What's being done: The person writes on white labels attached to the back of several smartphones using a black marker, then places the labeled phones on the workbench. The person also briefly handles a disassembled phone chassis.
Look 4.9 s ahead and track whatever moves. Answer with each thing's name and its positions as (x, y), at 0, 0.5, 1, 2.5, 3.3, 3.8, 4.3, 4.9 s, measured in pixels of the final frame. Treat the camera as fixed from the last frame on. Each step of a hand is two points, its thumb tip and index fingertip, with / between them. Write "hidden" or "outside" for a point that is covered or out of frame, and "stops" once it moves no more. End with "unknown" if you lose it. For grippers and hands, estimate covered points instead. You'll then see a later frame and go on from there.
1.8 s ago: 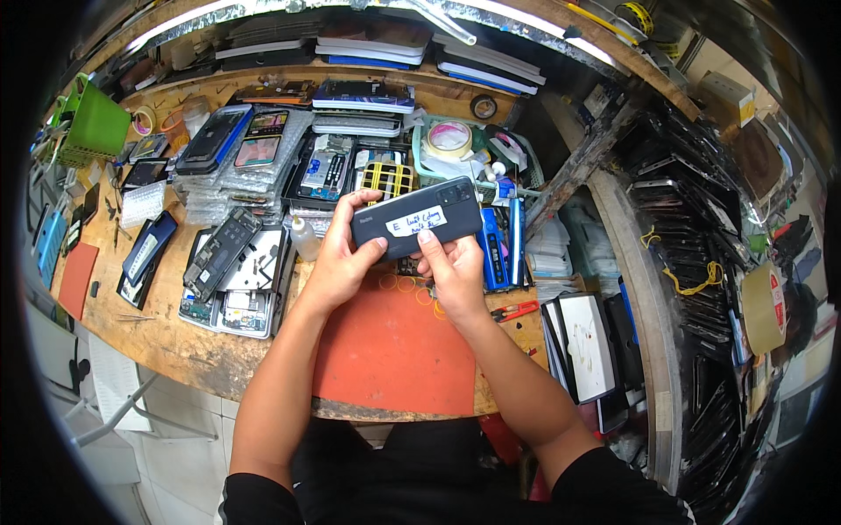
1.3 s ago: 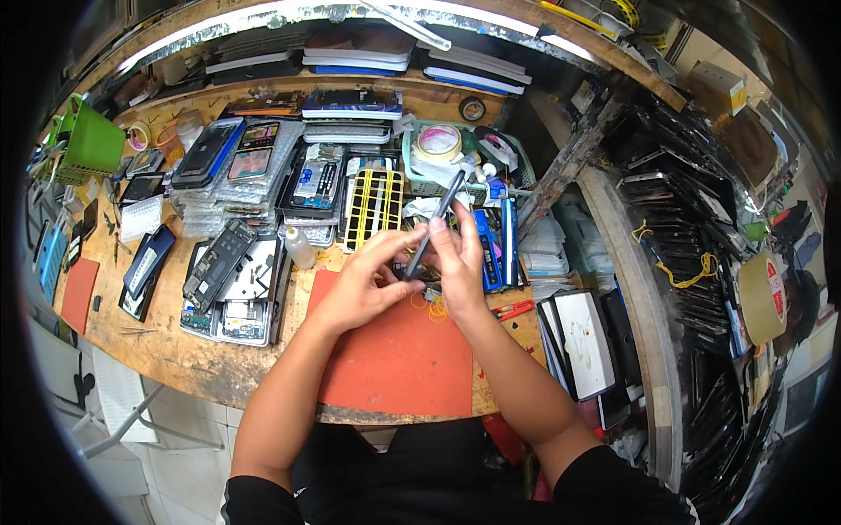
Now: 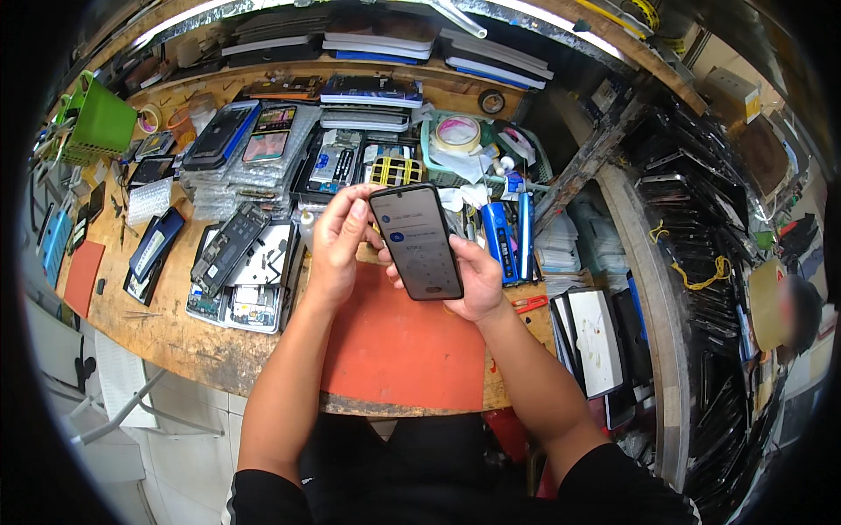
dark smartphone with handwritten white label: (417, 241) (405, 254) (426, 228) (464, 209) (469, 214) (422, 317) (391, 362) (391, 362)
left hand: (360, 202)/(379, 199) (384, 210)/(379, 207) (419, 244)/(373, 190) (445, 275)/(410, 201) (357, 202)/(381, 191) (359, 193)/(384, 197) (418, 220)/(415, 222) (440, 254)/(431, 244)
right hand: (455, 235)/(396, 230) (430, 241)/(385, 249) (460, 215)/(412, 211) (503, 201)/(444, 183) (503, 204)/(455, 197) (430, 339)/(430, 293) (417, 231)/(419, 213) (301, 106)/(290, 84)

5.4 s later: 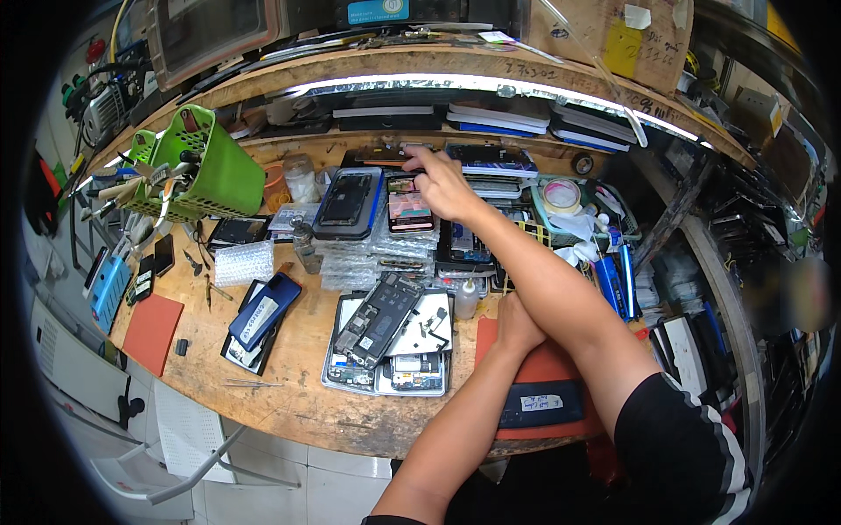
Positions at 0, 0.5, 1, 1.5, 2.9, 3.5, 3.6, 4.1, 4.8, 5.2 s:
roll of masking tape: (561, 196) (561, 196) (561, 196) (561, 196) (561, 196) (561, 196) (557, 196) (572, 163) (576, 246) (571, 273)
left hand: (563, 307)/(548, 291) (567, 312)/(552, 293) (569, 314)/(553, 296) (568, 314)/(554, 299) (568, 317)/(555, 294) (558, 295)/(553, 300) (559, 292)/(554, 297) (559, 289)/(552, 295) (546, 279)/(540, 274) (549, 291)/(548, 277)
right hand: (418, 176)/(408, 150) (419, 187)/(406, 171) (425, 187)/(413, 173) (428, 184)/(419, 162) (422, 185)/(418, 158) (528, 195)/(525, 178) (557, 209)/(550, 199) (564, 170)/(570, 162) (564, 273)/(569, 246) (547, 301)/(553, 268)

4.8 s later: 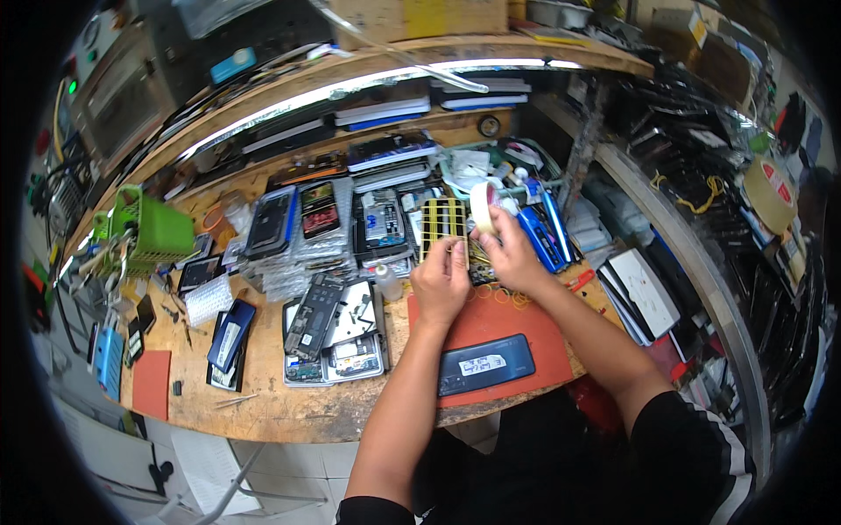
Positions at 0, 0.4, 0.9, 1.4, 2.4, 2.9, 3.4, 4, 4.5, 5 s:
roll of masking tape: (484, 206) (478, 236) (479, 237) (474, 239) (487, 236) (489, 232) (478, 239) (488, 167) (473, 163) (473, 163)
strip of masking tape: hidden hidden hidden hidden hidden hidden (452, 256) (521, 468) (493, 393) (490, 370)
left hand: (463, 245)/(456, 242) (470, 256)/(464, 243) (468, 262)/(462, 258) (461, 259)/(459, 253) (479, 261)/(483, 223) (488, 263)/(487, 237) (425, 249)/(425, 256) (469, 433)/(464, 435) (453, 400)/(454, 405) (447, 373)/(437, 365)
right hand: (484, 235)/(483, 208) (474, 266)/(472, 233) (474, 272)/(471, 237) (472, 270)/(468, 236) (489, 266)/(477, 234) (492, 262)/(479, 235) (480, 258)/(485, 253) (516, 172)/(508, 172) (497, 387)/(491, 379) (516, 354)/(521, 348)

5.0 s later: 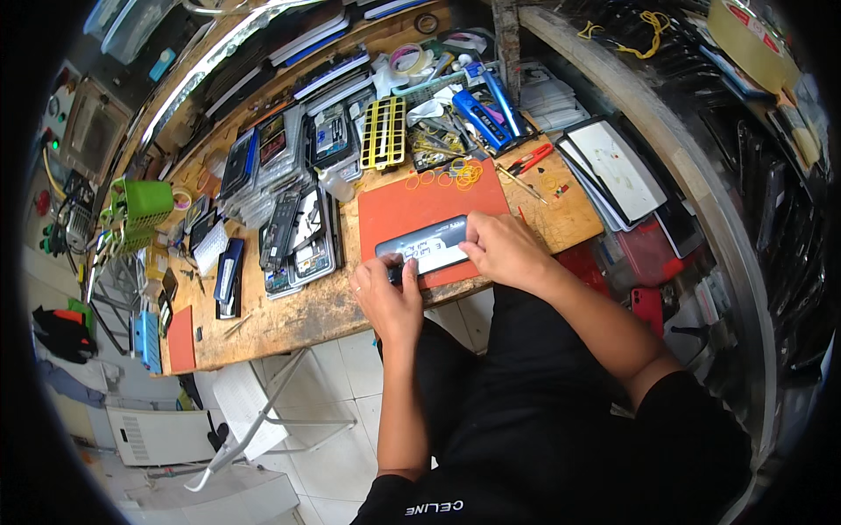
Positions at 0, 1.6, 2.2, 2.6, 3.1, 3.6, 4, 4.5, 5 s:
black marker: hidden hidden (370, 314) (469, 334) (433, 345) (511, 225) (450, 253) stops
left hand: (402, 265)/(389, 258) (202, 276)/(185, 266) (354, 307)/(332, 302) (462, 347)/(460, 342) (405, 343)/(394, 331) (443, 348)/(440, 356) (417, 279)/(394, 269) (417, 281)/(395, 274) (418, 282)/(398, 281)
right hand: (470, 240)/(477, 234) (512, 248)/(505, 225) (469, 315)/(459, 270) (450, 344)/(460, 338) (440, 351)/(437, 337) (464, 245)/(457, 255) (432, 269)/(435, 263) stops

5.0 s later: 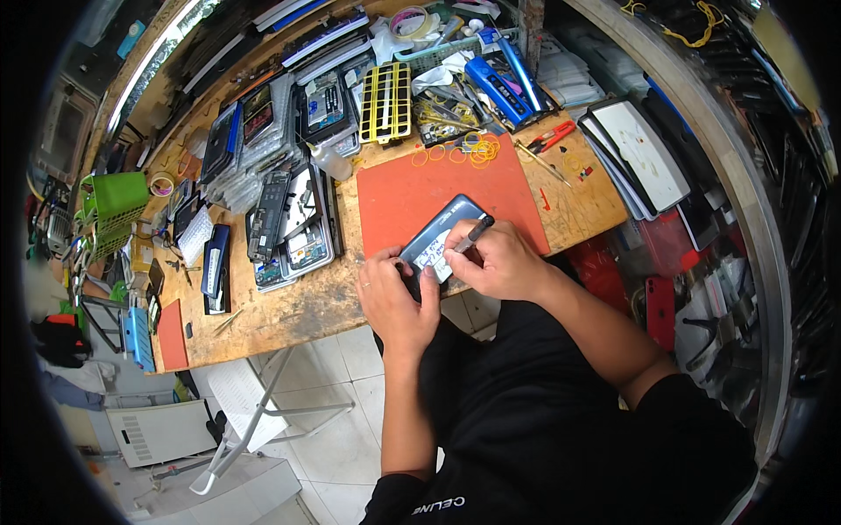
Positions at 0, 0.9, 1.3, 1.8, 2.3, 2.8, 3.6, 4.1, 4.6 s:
black marker: (470, 238) (481, 231) (484, 221) (491, 213) (493, 214) (492, 213) (502, 205) (508, 196) (510, 192)
left hand: (427, 270)/(405, 270) (445, 275)/(408, 271) stops
right hand: (449, 257)/(453, 250) (458, 245)/(466, 241) (462, 237)/(467, 232) (468, 235)/(473, 229) (470, 232)/(475, 226) (468, 226)/(473, 223) (476, 221)/(481, 218) (483, 208)/(487, 211) (487, 204)/(491, 206)

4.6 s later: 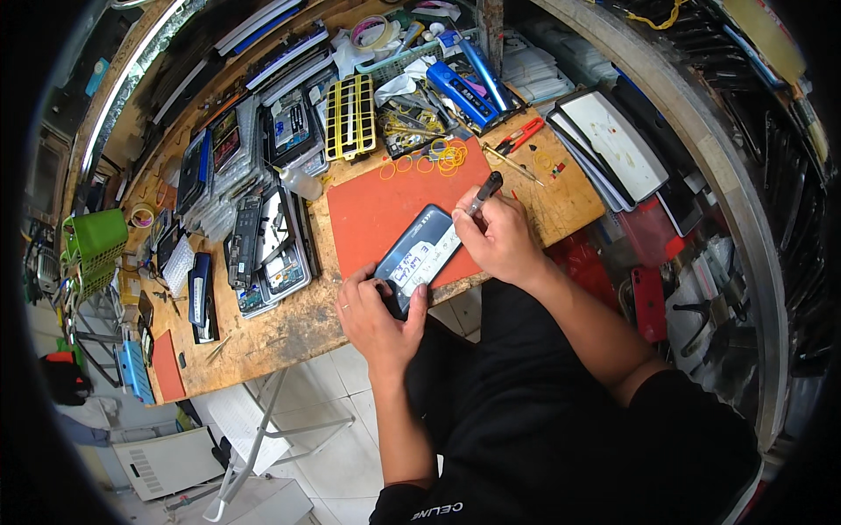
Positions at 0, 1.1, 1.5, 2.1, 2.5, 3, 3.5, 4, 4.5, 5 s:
dark smartphone with handwritten white label: (417, 259) (421, 251) (421, 251) (421, 251) (421, 251) (439, 252) (374, 308) (167, 362) (150, 340) (150, 330)
strip of masking tape: (434, 261) (434, 261) (434, 261) (434, 261) (434, 261) (449, 264) (363, 341) (156, 368) (143, 337) (143, 330)
black marker: (481, 197) (445, 243) (378, 287) (57, 367) hidden hidden hidden hidden hidden hidden
left hand: (420, 287)/(385, 293) (395, 283)/(388, 274) (371, 290)/(371, 281) (63, 362)/(55, 355) (113, 301)/(107, 292) (443, 304)/(409, 267) (353, 357)/(328, 337) (171, 380)/(168, 383) (150, 350)/(152, 350) (153, 351)/(155, 347)
right hand: (458, 212)/(463, 214) (418, 258)/(423, 254) (369, 299)/(373, 286) (481, 209)/(484, 207) (483, 212)/(485, 211) (478, 203)/(482, 201) (350, 288)/(343, 268) (321, 359)/(269, 342) (322, 367)/(283, 343) (317, 363)/(276, 342)

